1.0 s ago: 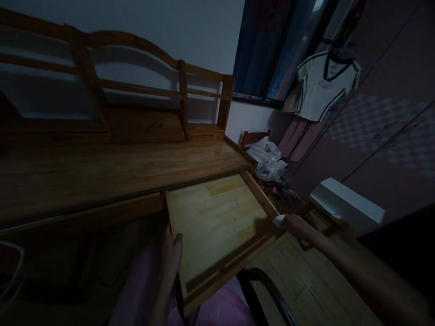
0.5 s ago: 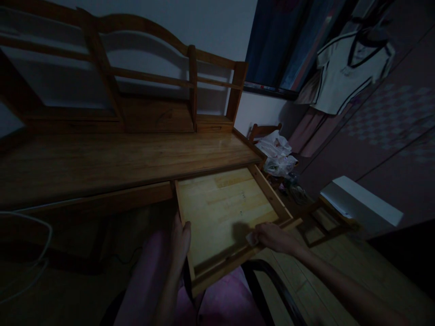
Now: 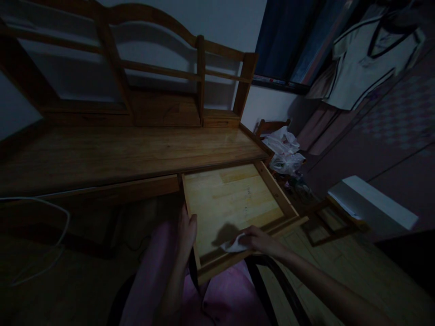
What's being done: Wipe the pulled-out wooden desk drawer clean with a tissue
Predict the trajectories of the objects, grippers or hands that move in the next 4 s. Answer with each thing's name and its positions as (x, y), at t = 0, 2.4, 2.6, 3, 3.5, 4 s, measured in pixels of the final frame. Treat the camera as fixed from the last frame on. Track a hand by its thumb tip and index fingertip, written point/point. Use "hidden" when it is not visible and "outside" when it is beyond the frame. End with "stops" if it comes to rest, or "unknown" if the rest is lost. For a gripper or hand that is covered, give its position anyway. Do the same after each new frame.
white tissue: (235, 244) (253, 242) (271, 232) (297, 218) (273, 229) (236, 250)
right hand: (240, 243)/(235, 250) (267, 243)/(253, 246) unknown

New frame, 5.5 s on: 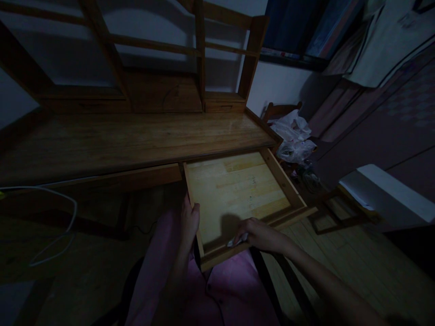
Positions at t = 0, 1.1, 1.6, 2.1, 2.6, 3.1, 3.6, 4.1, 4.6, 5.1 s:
white tissue: (238, 240) (306, 204) (306, 194) (311, 205) (308, 208) (311, 204) (308, 202) (277, 219) (242, 243) (213, 260)
right hand: (248, 239)/(232, 245) (310, 204)/(306, 204) (315, 198)/(308, 196) (322, 212)/(311, 210) (312, 206)/(305, 207) (321, 204)/(315, 200) (312, 212)/(303, 203) (285, 223)/(274, 219) (257, 257)/(235, 241) (233, 271)/(202, 257)

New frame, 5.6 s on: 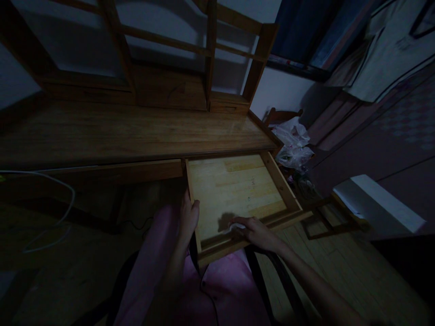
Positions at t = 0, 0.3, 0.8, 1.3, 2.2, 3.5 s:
white tissue: (236, 226) (231, 236) (229, 232) (209, 262) (251, 254) (312, 222)
right hand: (239, 230)/(228, 224) (230, 241)/(220, 238) (227, 235)/(222, 230) (211, 272)/(195, 256) (265, 270)/(246, 252) (319, 234)/(308, 216)

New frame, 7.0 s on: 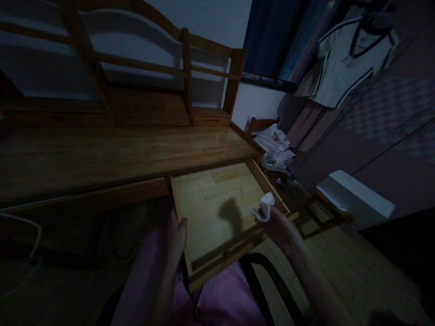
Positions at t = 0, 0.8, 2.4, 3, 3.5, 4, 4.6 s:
white tissue: (264, 207) (247, 200) (242, 208) (238, 210) (255, 206) (254, 222) (219, 243)
right hand: (264, 206)/(263, 209) (245, 209)/(245, 199) (239, 220)/(237, 207) (240, 218)/(237, 205) (251, 208)/(247, 202) (259, 220)/(258, 223) (226, 245)/(226, 248)

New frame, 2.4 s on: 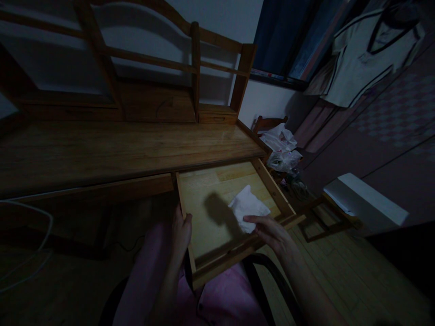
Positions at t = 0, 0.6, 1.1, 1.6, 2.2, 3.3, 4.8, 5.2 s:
white tissue: (247, 208) (244, 210) (261, 206) (259, 223) (223, 242) (220, 247) (218, 242) (221, 234)
right hand: (245, 220)/(242, 206) (245, 218)/(243, 205) (257, 209)/(253, 202) (264, 220)/(263, 224) (230, 244)/(229, 247) (228, 238)/(229, 246) (226, 236)/(223, 240) (229, 227)/(226, 233)

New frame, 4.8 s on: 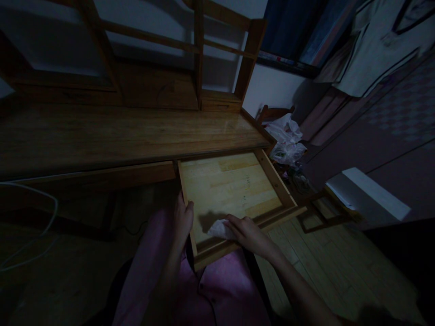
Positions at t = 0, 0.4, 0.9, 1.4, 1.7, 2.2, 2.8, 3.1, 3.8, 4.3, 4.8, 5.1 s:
white tissue: (220, 229) (222, 221) (221, 231) (258, 191) (255, 210) (251, 200) (267, 193) (266, 194) (246, 196) (243, 197) stops
right hand: (227, 224)/(224, 227) (231, 216)/(227, 221) (227, 225)/(225, 230) (265, 194)/(261, 187) (259, 209)/(257, 212) (264, 195)/(262, 196) (269, 200)/(266, 193) (269, 204)/(265, 194) (251, 209)/(244, 198) stops

